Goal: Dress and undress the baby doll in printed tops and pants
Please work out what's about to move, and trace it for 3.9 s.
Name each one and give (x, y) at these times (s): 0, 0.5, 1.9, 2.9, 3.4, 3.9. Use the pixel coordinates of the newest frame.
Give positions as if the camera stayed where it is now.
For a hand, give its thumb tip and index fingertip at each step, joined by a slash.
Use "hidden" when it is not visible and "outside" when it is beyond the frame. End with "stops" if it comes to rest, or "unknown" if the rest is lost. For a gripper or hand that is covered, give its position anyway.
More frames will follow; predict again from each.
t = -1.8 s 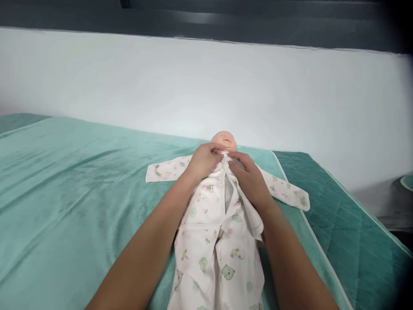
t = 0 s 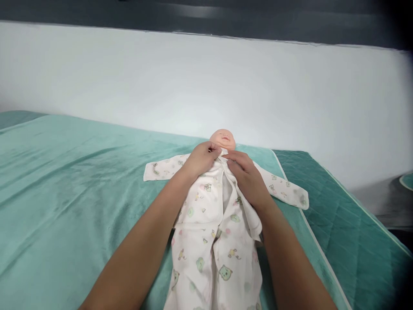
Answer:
white printed long-sleeved baby top: (217, 189) (218, 189) (221, 196) (221, 200) (222, 190) (222, 190)
left hand: (223, 150)/(221, 155) (214, 152)/(220, 153) (226, 185)/(225, 185) (231, 188)/(223, 182) (198, 167)/(203, 164) (155, 186)/(154, 173)
right hand: (231, 161)/(222, 158) (230, 161)/(222, 154) (232, 186)/(231, 186) (221, 198)/(222, 189) (255, 170)/(250, 170) (275, 194)/(278, 183)

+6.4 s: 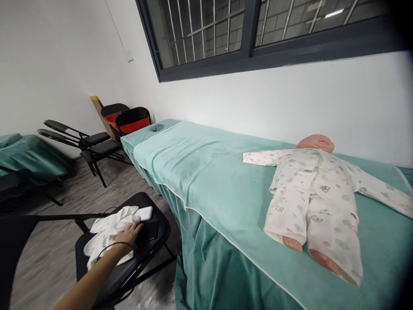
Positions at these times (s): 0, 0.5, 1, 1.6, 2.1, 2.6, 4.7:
bundle of white baby clothes with teal prints: (110, 231) (110, 231) (110, 231) (109, 232) (109, 233) (109, 233) (139, 235)
left hand: (131, 244)/(144, 224) (131, 245)/(141, 223) (119, 243)/(133, 226) (119, 237)/(120, 224) unknown

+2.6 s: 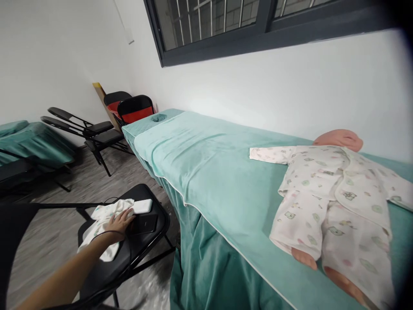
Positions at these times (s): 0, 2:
bundle of white baby clothes with teal prints: (106, 224) (131, 233)
left hand: (119, 233)/(135, 216) (147, 224)/(138, 215)
right hand: (312, 131)/(300, 140) outside/(238, 305)

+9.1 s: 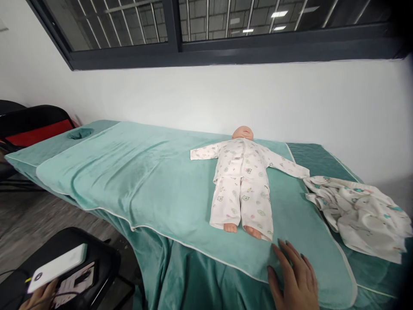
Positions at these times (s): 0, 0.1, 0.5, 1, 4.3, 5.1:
right hand: (271, 267)/(274, 248) (271, 267)/(274, 248) (272, 267)/(276, 247) (263, 167)/(262, 158) (250, 142)/(247, 140) (249, 141)/(243, 139)

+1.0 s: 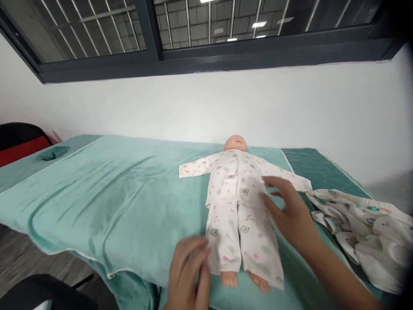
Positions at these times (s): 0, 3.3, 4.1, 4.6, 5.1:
right hand: (264, 192)/(262, 180) (244, 156)/(242, 153) (243, 155)/(237, 153) (242, 156)/(239, 154) (246, 160)/(244, 161)

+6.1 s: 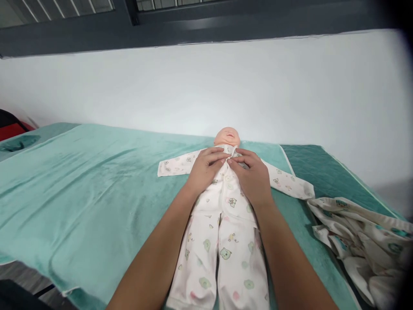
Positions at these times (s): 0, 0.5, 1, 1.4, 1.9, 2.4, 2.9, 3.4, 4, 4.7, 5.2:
white printed long-sleeved baby top: (226, 183) (227, 182) (223, 187) (226, 186) (225, 186) (226, 186) (223, 188) (225, 175) (226, 165) (226, 164) (208, 167)
left hand: (224, 160)/(232, 156) (223, 163)/(232, 159) (226, 181)/(226, 182) (222, 181)/(224, 182) (221, 180)/(224, 182) (225, 181)/(231, 180) (226, 182)/(226, 178) (194, 153)/(193, 150) (184, 155)/(189, 152) (192, 157)/(200, 152) (187, 158)/(192, 147)
right hand: (232, 161)/(230, 162) (240, 159)/(241, 168) (229, 181)/(231, 182) (230, 182)/(231, 184) (228, 182)/(230, 184) (227, 179)/(232, 181) (247, 160)/(249, 162) (263, 162)/(269, 156) (272, 167)/(264, 161) (257, 165)/(255, 158) (204, 154)/(204, 149)

